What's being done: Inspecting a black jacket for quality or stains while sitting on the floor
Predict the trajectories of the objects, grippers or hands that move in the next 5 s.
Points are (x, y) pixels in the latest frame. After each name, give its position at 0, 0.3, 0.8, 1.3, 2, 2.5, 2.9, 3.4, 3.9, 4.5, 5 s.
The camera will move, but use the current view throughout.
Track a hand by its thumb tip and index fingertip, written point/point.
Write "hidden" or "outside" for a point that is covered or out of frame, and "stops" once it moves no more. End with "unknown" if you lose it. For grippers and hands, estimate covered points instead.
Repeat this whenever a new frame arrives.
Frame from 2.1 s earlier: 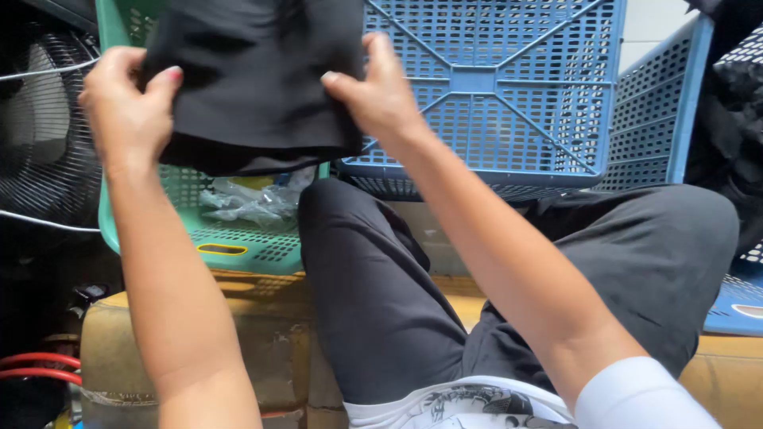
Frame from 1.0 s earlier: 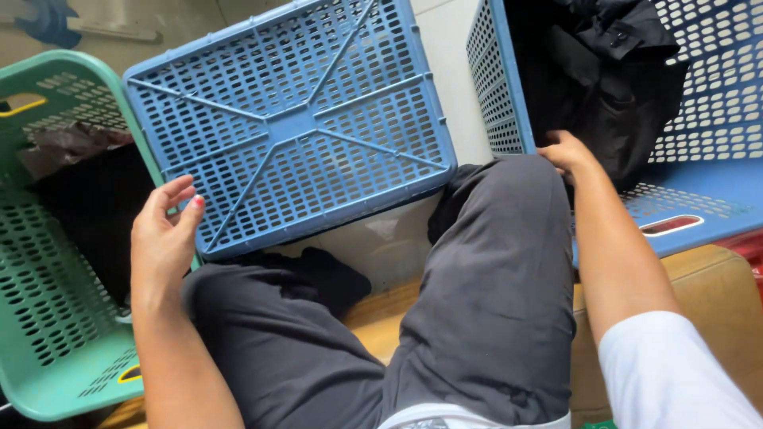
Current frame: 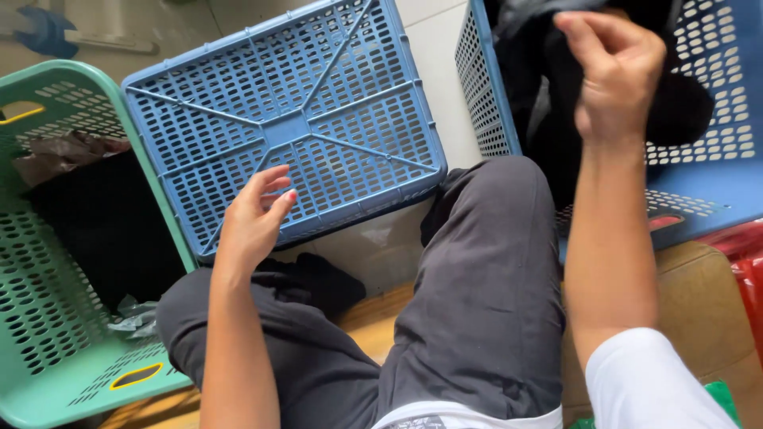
black jacket with white lettering: (584, 77) (423, 123) (320, 132) (334, 126) (252, 208) (263, 185) (188, 218) (252, 194) (251, 197) (269, 178) (209, 85)
left hand: (292, 198)/(286, 172) (200, 194)/(182, 168) (218, 235)/(184, 203) (243, 201)/(248, 187) (174, 228)/(131, 198) (275, 170)/(282, 178) (45, 219)/(39, 208) (131, 273)/(126, 263) (236, 142)/(233, 129) (199, 157)/(204, 158) (72, 159)/(58, 143)
right hand: (567, 25)/(567, 17) (285, 167)/(260, 162) (486, 121)/(474, 57) (534, 108)/(537, 114) (371, 281)/(350, 244) (379, 208)/(344, 152) (422, 124)/(391, 117) (430, 210)/(416, 183) (410, 226)/(377, 185) (419, 138)/(418, 120) unknown

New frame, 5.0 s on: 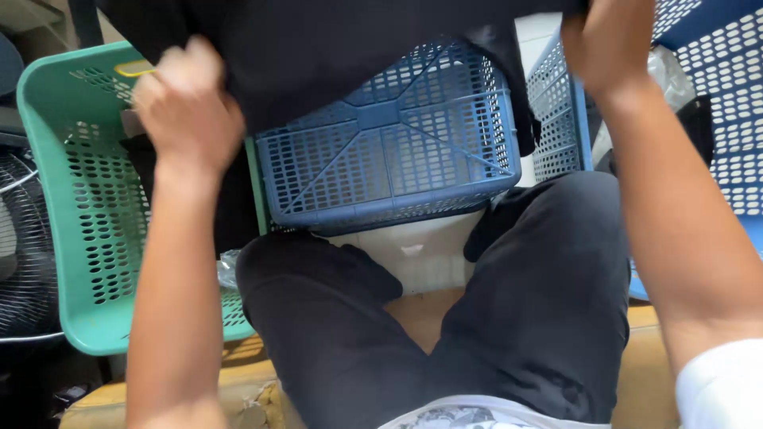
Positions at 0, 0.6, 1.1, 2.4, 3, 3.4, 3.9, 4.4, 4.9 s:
black jacket with white lettering: (358, 42) (374, 104) (375, 102) (357, 89) (351, 95) (355, 95) (355, 102) (357, 101) (362, 106)
left hand: (208, 93)/(205, 75) (337, 142)/(340, 114) (387, 183)/(377, 182) (428, 78)/(418, 78) (403, 134)/(406, 83) (403, 121)/(424, 101) (429, 121)/(427, 107) (409, 112)/(411, 108) (383, 100)/(385, 90)

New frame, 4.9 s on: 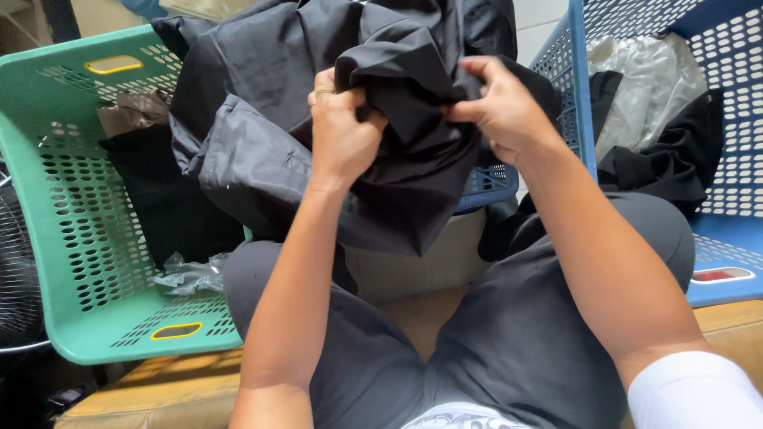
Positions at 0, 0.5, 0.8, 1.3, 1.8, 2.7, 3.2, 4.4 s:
left hand: (373, 113)/(375, 103) (366, 99)/(357, 103) (398, 109)/(389, 98) (382, 116)/(389, 109) (417, 123)/(419, 92) (374, 130)/(357, 100) (337, 127)/(339, 129) (416, 146)/(407, 127)
right hand: (457, 113)/(460, 64) (441, 76)/(462, 33) (432, 90)/(430, 94) (489, 49)/(472, 66) (465, 59)/(442, 76) (459, 100)/(509, 69) (553, 89)/(565, 62) (452, 101)/(443, 98)

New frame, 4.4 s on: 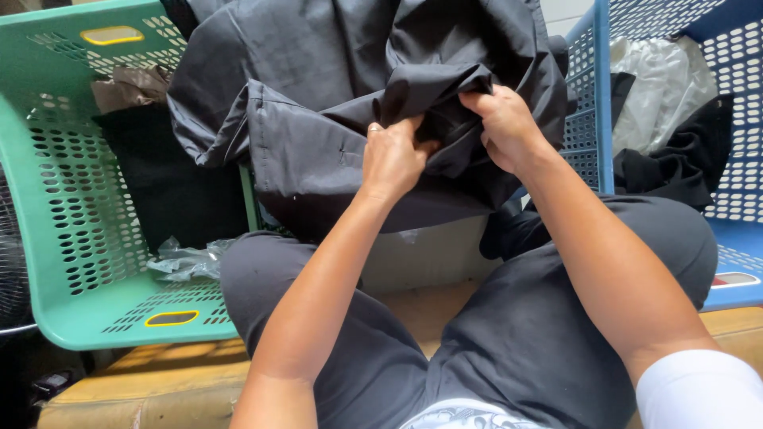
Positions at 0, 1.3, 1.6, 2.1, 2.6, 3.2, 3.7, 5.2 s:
black jacket with white lettering: (364, 107) (379, 114) (375, 107) (386, 98) (376, 96) (395, 99) stops
left hand: (428, 142)/(420, 122) (318, 106)/(322, 110) (407, 163)/(402, 159) (387, 122)/(373, 118) (392, 108)/(376, 126) (371, 124)/(381, 115) (397, 142)/(405, 132) (390, 115)/(388, 110)
right hand: (468, 97)/(458, 94) (564, 68)/(581, 15) (434, 104)/(460, 52) (446, 133)/(437, 115) (414, 133)/(433, 94) (435, 139)/(433, 132) (435, 116)/(445, 143) (415, 135)/(438, 80)

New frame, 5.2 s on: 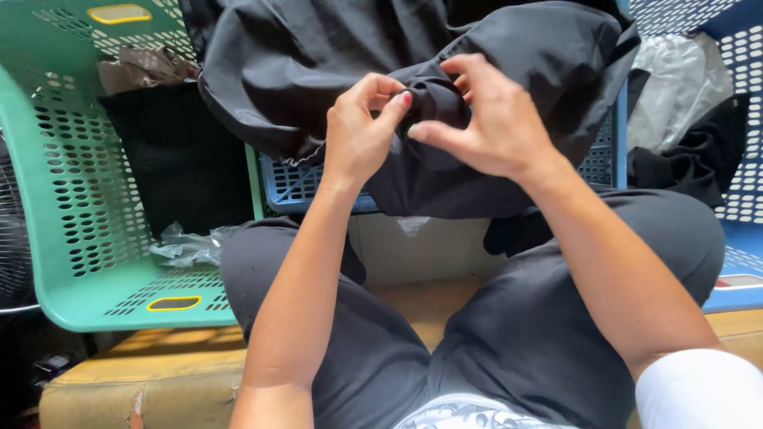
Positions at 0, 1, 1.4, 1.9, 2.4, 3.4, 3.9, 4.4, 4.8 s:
black jacket with white lettering: (411, 89) (420, 88) (423, 89) (422, 92) (415, 96) (425, 91) (428, 98) (422, 100) (418, 98)
left hand: (402, 103)/(400, 97) (435, 125)/(418, 89) (429, 108)/(412, 100) (383, 85)/(379, 95) (333, 81)/(335, 94) (419, 103)/(413, 102) (277, 49)/(295, 83) (339, 92)/(351, 52) (337, 108)/(342, 81)
right hand: (428, 124)/(453, 68) (469, 92)/(457, 91) (471, 82)/(454, 63) (503, 116)/(487, 76) (552, 109)/(561, 11) (459, 69)/(446, 63) (470, 113)/(460, 83) (458, 118)/(444, 65) (446, 155)/(428, 126)

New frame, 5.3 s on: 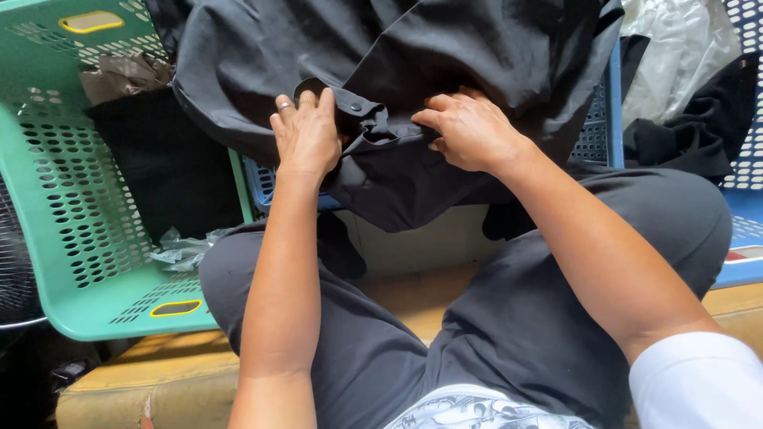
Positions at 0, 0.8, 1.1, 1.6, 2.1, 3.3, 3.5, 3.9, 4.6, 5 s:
black jacket with white lettering: (399, 93) (399, 100) (400, 97) (410, 116) (405, 122) (378, 123) (386, 128) (391, 133) stops
left hand: (335, 137)/(329, 106) (347, 123)/(336, 124) (419, 163)/(406, 150) (386, 123)/(406, 103) (382, 182)/(383, 182) (442, 199)/(475, 176) (454, 268)/(492, 250) (423, 127)/(393, 87) (334, 118)/(332, 101) (303, 123)/(302, 112)
right hand: (435, 148)/(421, 122) (463, 117)/(454, 22) (490, 106)/(452, 43) (470, 105)/(488, 86) (459, 70)/(511, 20) (465, 64)/(488, 18) (443, 101)/(487, 2) (486, 102)/(461, 27) (431, 120)/(418, 52) (442, 95)/(428, 76)

